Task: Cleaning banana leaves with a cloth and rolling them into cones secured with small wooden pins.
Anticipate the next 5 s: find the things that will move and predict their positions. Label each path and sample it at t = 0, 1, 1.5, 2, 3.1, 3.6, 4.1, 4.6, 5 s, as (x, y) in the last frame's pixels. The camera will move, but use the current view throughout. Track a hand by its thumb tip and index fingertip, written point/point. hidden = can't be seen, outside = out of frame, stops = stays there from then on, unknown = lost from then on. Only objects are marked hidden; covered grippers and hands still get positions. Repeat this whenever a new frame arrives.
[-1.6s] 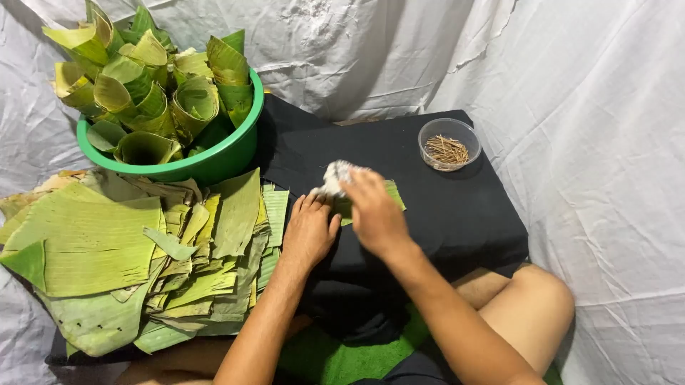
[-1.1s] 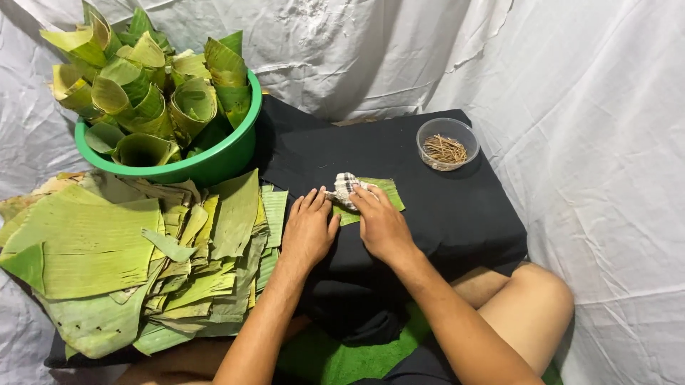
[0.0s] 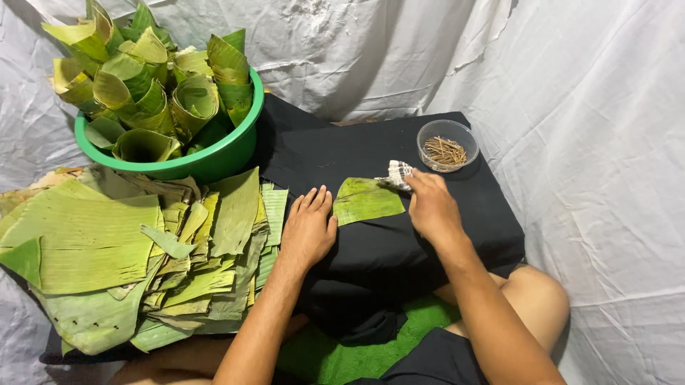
small green banana leaf piece: (368, 200) (368, 200) (368, 200) (368, 200) (368, 200) (395, 194) (380, 196) (401, 166) (404, 194)
white checkered cloth: (399, 175) (334, 199) (361, 198) (394, 194) (450, 189) (473, 210) stops
left hand: (335, 218)/(328, 194) (331, 222)/(326, 205) (332, 221)/(328, 195) (334, 221)/(329, 195) (331, 216)/(329, 194) (340, 206)/(335, 199) (335, 200)/(331, 193) (331, 182)/(335, 176) (330, 223)/(342, 217)
right hand: (417, 195)/(406, 180) (354, 229)/(341, 207) (379, 227)/(368, 205) (409, 224)/(398, 200) (440, 213)/(437, 196) (398, 201)/(398, 188) (384, 201)/(387, 193) (393, 180)/(387, 169) (398, 217)/(389, 211)

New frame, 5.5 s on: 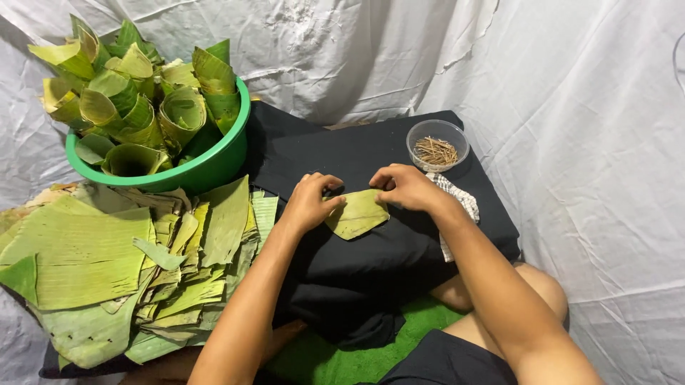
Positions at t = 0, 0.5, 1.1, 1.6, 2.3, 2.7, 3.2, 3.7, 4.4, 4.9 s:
small green banana leaf piece: (358, 213) (354, 212) (350, 222) (354, 214) (362, 206) (364, 202) (351, 196) stops
left hand: (342, 201)/(339, 187) (347, 203)/(346, 196) (334, 200)/(341, 196) (339, 200)/(340, 192) (352, 206)/(347, 183) (344, 201)/(345, 183) (327, 190)/(331, 178) (333, 188)/(329, 179) stops
right hand: (377, 200)/(374, 187) (365, 196)/(364, 187) (371, 196)/(358, 189) (370, 181)/(366, 162) (366, 181)/(369, 176) (369, 180)/(370, 177) (361, 191)/(365, 185) stops

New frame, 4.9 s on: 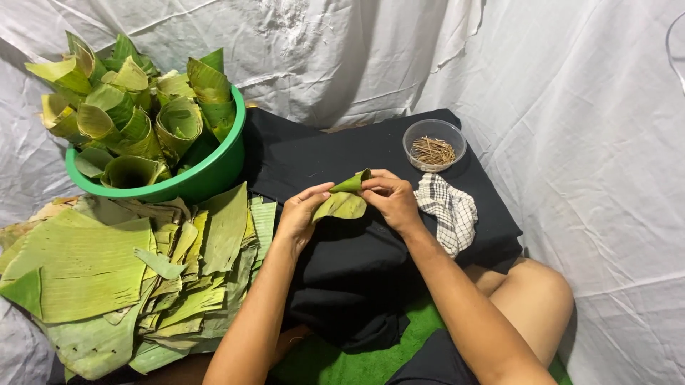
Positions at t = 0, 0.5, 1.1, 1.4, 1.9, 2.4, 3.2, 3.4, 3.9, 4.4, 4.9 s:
small green banana leaf piece: (344, 198) (339, 193) (359, 200) (356, 194) (352, 187) (352, 189) (341, 182) (336, 180) (346, 183) (344, 176) (338, 183)
left hand: (329, 193)/(327, 182) (325, 189)/(319, 181) (348, 206)/(342, 195) (344, 204)/(338, 193) (342, 203)/(333, 199) (351, 212)/(344, 207) (342, 197)/(332, 193) (345, 197)/(331, 197) (345, 212)/(341, 201) (348, 206)/(354, 197) (341, 193)/(338, 190)
right hand: (361, 194)/(359, 185) (369, 183)/(371, 169) (368, 179)/(366, 173) (369, 176)/(364, 172) (357, 193)/(357, 188) (354, 190)/(358, 190) (361, 196)/(353, 178) (354, 199)/(352, 184) (352, 197)/(356, 190) (356, 187)/(355, 187) (352, 193)/(350, 193)

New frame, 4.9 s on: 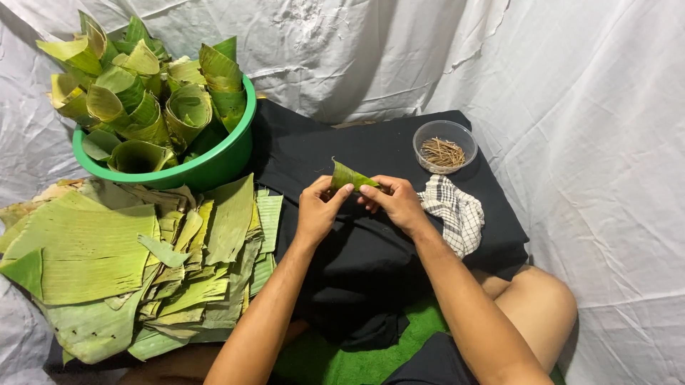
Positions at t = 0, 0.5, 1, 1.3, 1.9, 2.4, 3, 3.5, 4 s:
small green banana leaf piece: (349, 178) (347, 183) (338, 184) (339, 182) (339, 185) (350, 183) (424, 161) (435, 166) (429, 166)
left hand: (352, 188)/(348, 185) (341, 183)/(342, 182) (337, 181)/(338, 185) (344, 190)/(341, 188) (351, 193)/(346, 188) (361, 193)/(356, 190) (431, 169)/(423, 168) (440, 174)/(434, 171) (434, 174)/(428, 169)
right hand: (362, 189)/(360, 188) (357, 197)/(356, 174) (357, 193)/(348, 180) (360, 189)/(356, 174) (362, 190)/(360, 181) (374, 192)/(370, 184) (450, 176)/(443, 168) (492, 150)/(486, 147) (450, 147)/(448, 149)

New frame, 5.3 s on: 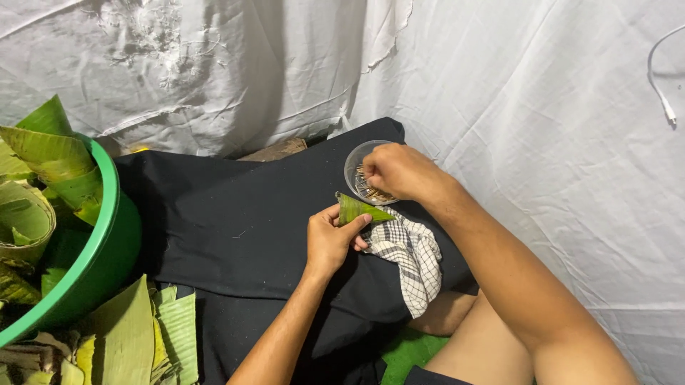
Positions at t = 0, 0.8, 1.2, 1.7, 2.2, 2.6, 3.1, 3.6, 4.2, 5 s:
small green banana leaf piece: (360, 211) (360, 211) (358, 211) (351, 205) (315, 228) (261, 262) (242, 272) (244, 274) (247, 275) (250, 271)
small wooden pin: hidden hidden hidden hidden (335, 240) (282, 273) (262, 286) (266, 283) (266, 282) (271, 279)
left hand: (365, 220)/(360, 212) (365, 221)/(361, 215) (365, 221)/(361, 215) (356, 213)/(351, 208) (325, 243)/(321, 231) (276, 271)/(273, 256) (258, 277)/(253, 265) (262, 278)/(257, 268) stops
right hand: (375, 183)/(378, 183) (380, 171)/(383, 170) (362, 184)/(368, 186) (375, 183)/(371, 182) (348, 243)/(341, 238) (291, 274)/(289, 272) (270, 284)/(268, 283) (273, 282)/(271, 282) (274, 282)/(269, 282) (283, 279)/(277, 279)

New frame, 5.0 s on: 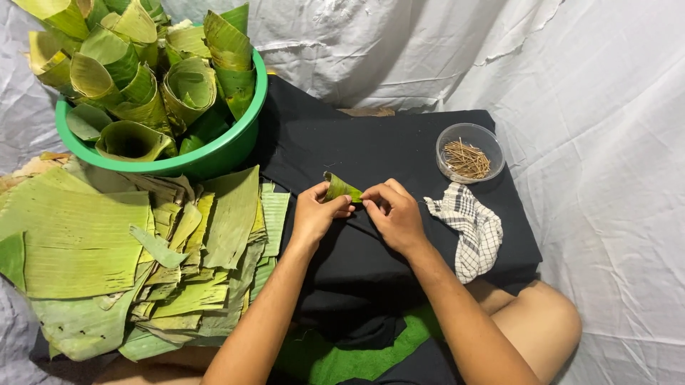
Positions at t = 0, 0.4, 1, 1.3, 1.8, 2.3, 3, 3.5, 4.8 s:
small green banana leaf piece: (341, 189) (343, 191) (343, 194) (344, 189) (345, 190) (350, 181) (360, 194) (363, 172) (366, 183)
left hand: (348, 200)/(346, 192) (347, 202)/(347, 194) (349, 203)/(347, 195) (353, 201)/(349, 190) (354, 202)/(350, 192) (342, 186)/(338, 181) (357, 199)/(350, 179) (341, 206)/(341, 169) (362, 199)/(357, 185)
right hand: (367, 203)/(364, 200) (367, 205)/(363, 199) (367, 205)/(361, 199) (368, 203)/(365, 194) (369, 198)/(371, 189) (375, 193)/(369, 185) (390, 184)/(382, 184) (396, 182)/(388, 179) (372, 201)/(375, 199)

